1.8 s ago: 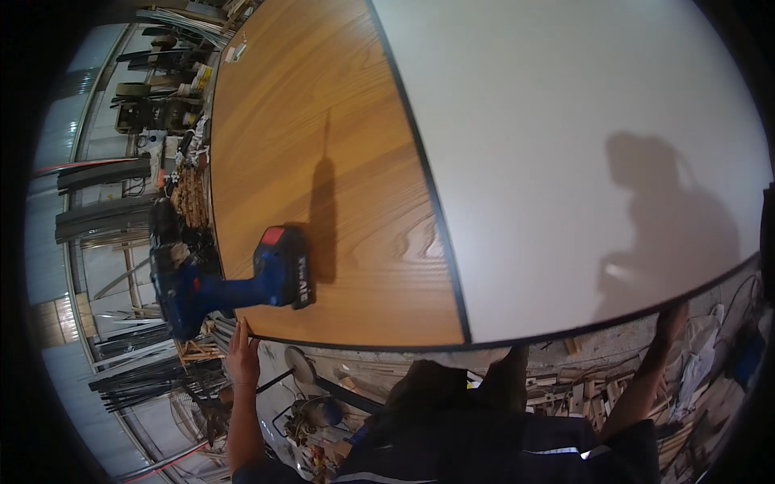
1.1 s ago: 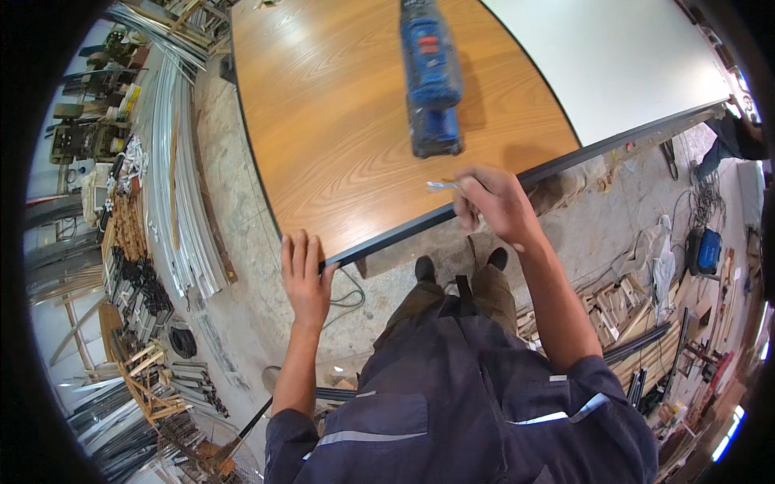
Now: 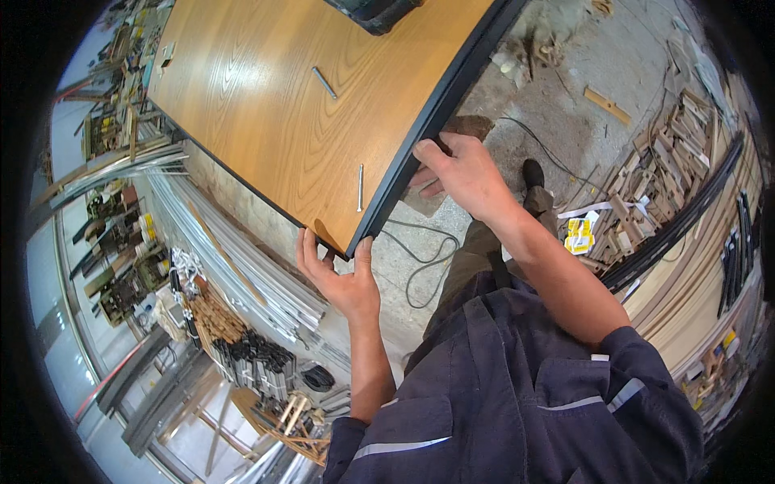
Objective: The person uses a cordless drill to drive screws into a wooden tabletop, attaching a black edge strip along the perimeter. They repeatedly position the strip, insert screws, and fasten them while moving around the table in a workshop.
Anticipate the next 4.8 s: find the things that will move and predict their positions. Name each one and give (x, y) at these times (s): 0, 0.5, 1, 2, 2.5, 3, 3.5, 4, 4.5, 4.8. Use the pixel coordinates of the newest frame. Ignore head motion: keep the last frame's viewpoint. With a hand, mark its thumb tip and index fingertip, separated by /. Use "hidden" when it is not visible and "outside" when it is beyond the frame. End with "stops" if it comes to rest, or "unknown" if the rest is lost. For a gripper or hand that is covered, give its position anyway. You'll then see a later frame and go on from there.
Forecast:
blue cordless drill: (375, 12) (375, 12) (375, 12) (375, 12) (375, 12) outside (615, 219) (533, 266) (531, 260) (525, 264)
long silver screw: (360, 188) (360, 188) (360, 188) (393, 195) (423, 186) (447, 179) (441, 180) (434, 177) (429, 175) (421, 178)
left hand: (366, 240)/(311, 230) (367, 244)/(325, 223) (366, 215)/(340, 193) (393, 213)/(387, 208) (451, 188)/(451, 185) (459, 186)/(460, 177) (448, 180)/(450, 176) (433, 181)/(429, 167) (430, 181)/(430, 173) (418, 181)/(431, 177)
right hand: (417, 144)/(414, 157) (416, 144)/(414, 158) (409, 145)/(411, 161) (413, 141)/(430, 156) (424, 155)/(442, 152) outside (618, 231)/(588, 211) (524, 297)/(527, 266) (523, 286)/(530, 255) (520, 290)/(524, 256)

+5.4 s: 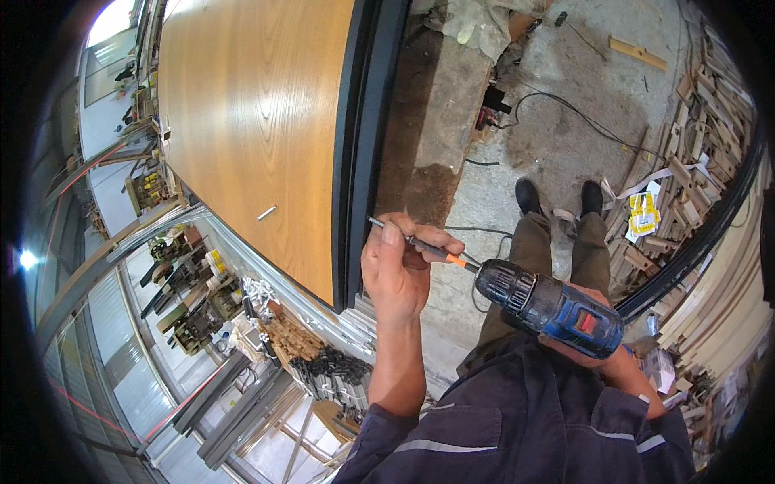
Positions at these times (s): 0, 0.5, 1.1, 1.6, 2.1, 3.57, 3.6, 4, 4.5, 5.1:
blue cordless drill: (555, 310) (548, 311) (548, 315) (549, 313) (547, 312) (547, 314) (547, 314) (548, 313) (543, 315) (536, 338)
left hand: (381, 227)/(407, 226) (376, 222)/(403, 224) (375, 223)/(403, 226) (369, 226)/(397, 228) (371, 222)/(400, 225) (368, 221)/(399, 225) (368, 221)/(398, 225) (368, 239)/(405, 227) (366, 253)/(292, 198) (366, 260)/(300, 205)
right hand: (538, 342)/(541, 300) (531, 340)/(536, 304) (531, 338)/(536, 300) (531, 338)/(535, 296) (532, 330)/(531, 293) (533, 322)/(528, 292) (533, 322)/(527, 292) (530, 321)/(525, 293) (532, 322)/(526, 293) (529, 351)/(519, 314)

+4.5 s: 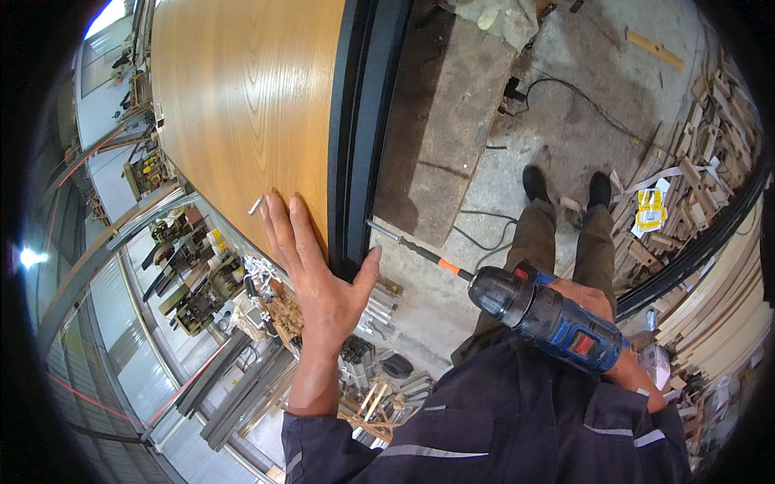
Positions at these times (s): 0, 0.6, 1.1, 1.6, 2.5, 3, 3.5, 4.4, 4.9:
blue cordless drill: (550, 318) (541, 342) (563, 326) (557, 324) (549, 327) (546, 328) (539, 316) (530, 314) (528, 316)
left hand: (370, 251)/(290, 197) (371, 258)/(300, 205) (371, 250)/(300, 199) (370, 247)/(301, 194) (357, 248)/(295, 197) (358, 248)/(294, 195) (363, 251)/(299, 198) (370, 254)/(301, 205) (382, 260)/(307, 206)
right hand: (538, 326)/(535, 297) (533, 355)/(526, 317) (551, 330)/(545, 300) (541, 341)/(539, 290) (543, 332)/(542, 296) (537, 335)/(533, 302) (524, 326)/(517, 294) stops

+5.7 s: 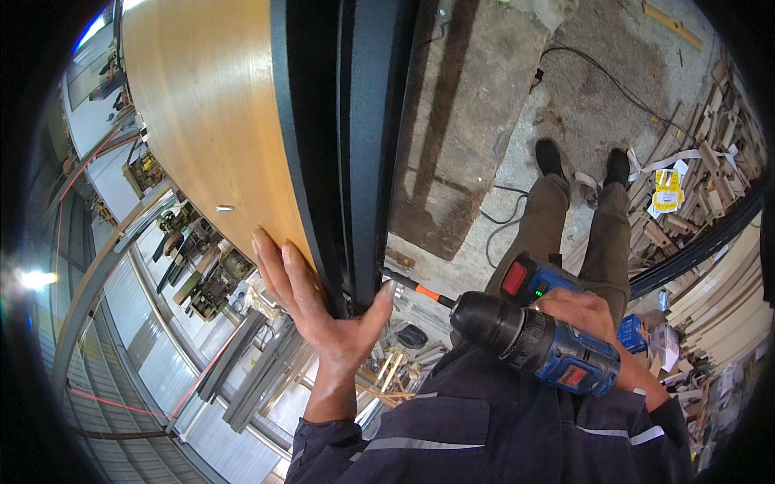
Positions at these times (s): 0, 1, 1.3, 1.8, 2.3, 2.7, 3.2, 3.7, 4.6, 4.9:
blue cordless drill: (541, 339) (536, 337) (533, 338) (530, 339) (540, 319) (566, 296) (570, 288) (566, 295) (561, 305) (567, 298)
left hand: (386, 285)/(283, 242) (380, 280)/(288, 239) (351, 287)/(281, 242) (345, 284)/(283, 245) (347, 280)/(293, 242) (353, 275)/(310, 242) (350, 275)/(311, 241) (354, 273)/(322, 248) stops
right hand: (536, 352)/(529, 307) (540, 347)/(536, 303) (536, 350)/(536, 303) (538, 354)/(536, 303) (537, 335)/(538, 290) (547, 304)/(550, 273) (541, 331)/(552, 274) (537, 338)/(547, 293) (535, 332)/(543, 293) (540, 325)/(547, 277)

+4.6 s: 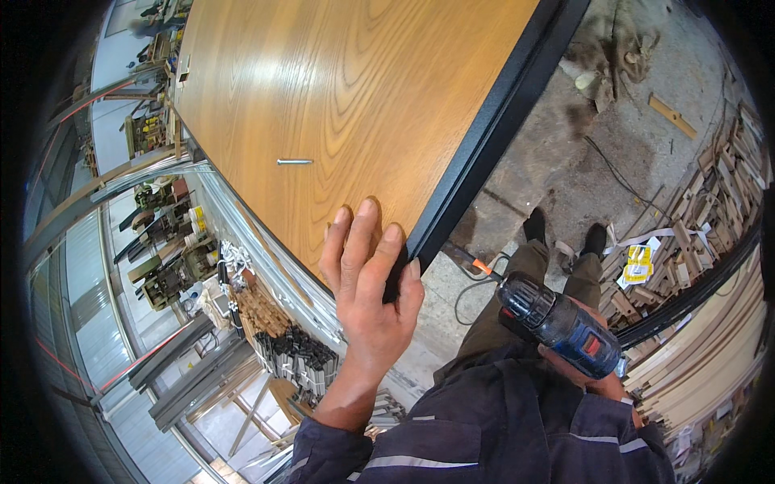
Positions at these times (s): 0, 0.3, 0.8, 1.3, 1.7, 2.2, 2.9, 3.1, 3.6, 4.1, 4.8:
blue cordless drill: (561, 324) (564, 320) (570, 319) (576, 318) (574, 313) (564, 309) (562, 318) (565, 320) (561, 320) (568, 313) (576, 310)
left hand: (401, 264)/(392, 230) (402, 264)/(393, 230) (421, 264)/(397, 227) (423, 262)/(401, 226) (420, 258)/(401, 228) (415, 251)/(397, 224) (419, 258)/(388, 221) (418, 259)/(394, 223) (417, 259)/(392, 221) (409, 260)/(389, 226) (421, 264)/(403, 223)
right hand: (536, 349)/(546, 313) (540, 344)/(549, 303) (546, 344)/(556, 297) (546, 345)/(569, 307) (547, 351)/(555, 312) (540, 344)/(535, 320) (537, 351)/(548, 308) (538, 355)/(548, 319) (542, 332)/(547, 308) (546, 331)/(553, 300) (554, 346)/(550, 311)

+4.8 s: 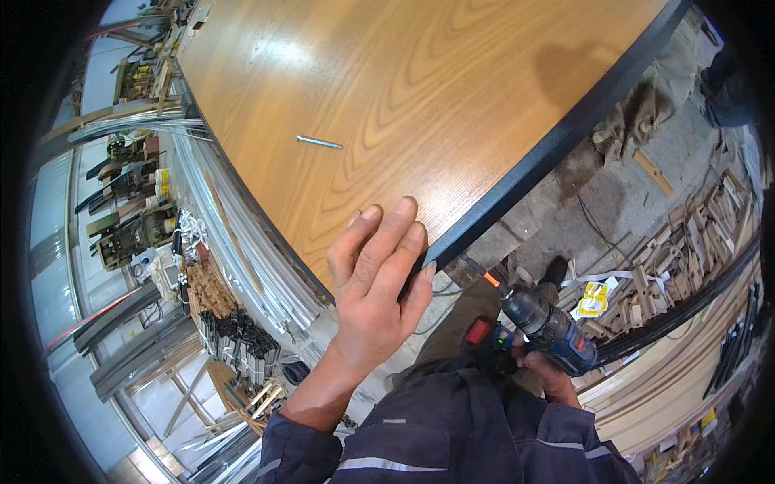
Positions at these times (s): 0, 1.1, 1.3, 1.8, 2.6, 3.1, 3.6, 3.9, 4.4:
blue cordless drill: (545, 332) (538, 332) (539, 334) (542, 328) (545, 327) (575, 317) (589, 335) (581, 341) (574, 337)
left hand: (421, 270)/(419, 229) (414, 269)/(412, 229) (415, 268)/(410, 229) (418, 266)/(413, 226) (420, 261)/(417, 225) (400, 286)/(386, 238) (462, 240)/(423, 177) (432, 266)/(419, 206) (356, 236)/(352, 224)
right hand: (522, 363)/(520, 330) (513, 356)/(524, 331) (513, 353)/(526, 327) (521, 349)/(532, 319) (519, 336)/(534, 309) (560, 339)/(572, 314) (574, 351)/(588, 340) (569, 357)/(582, 346) (561, 361)/(575, 350)

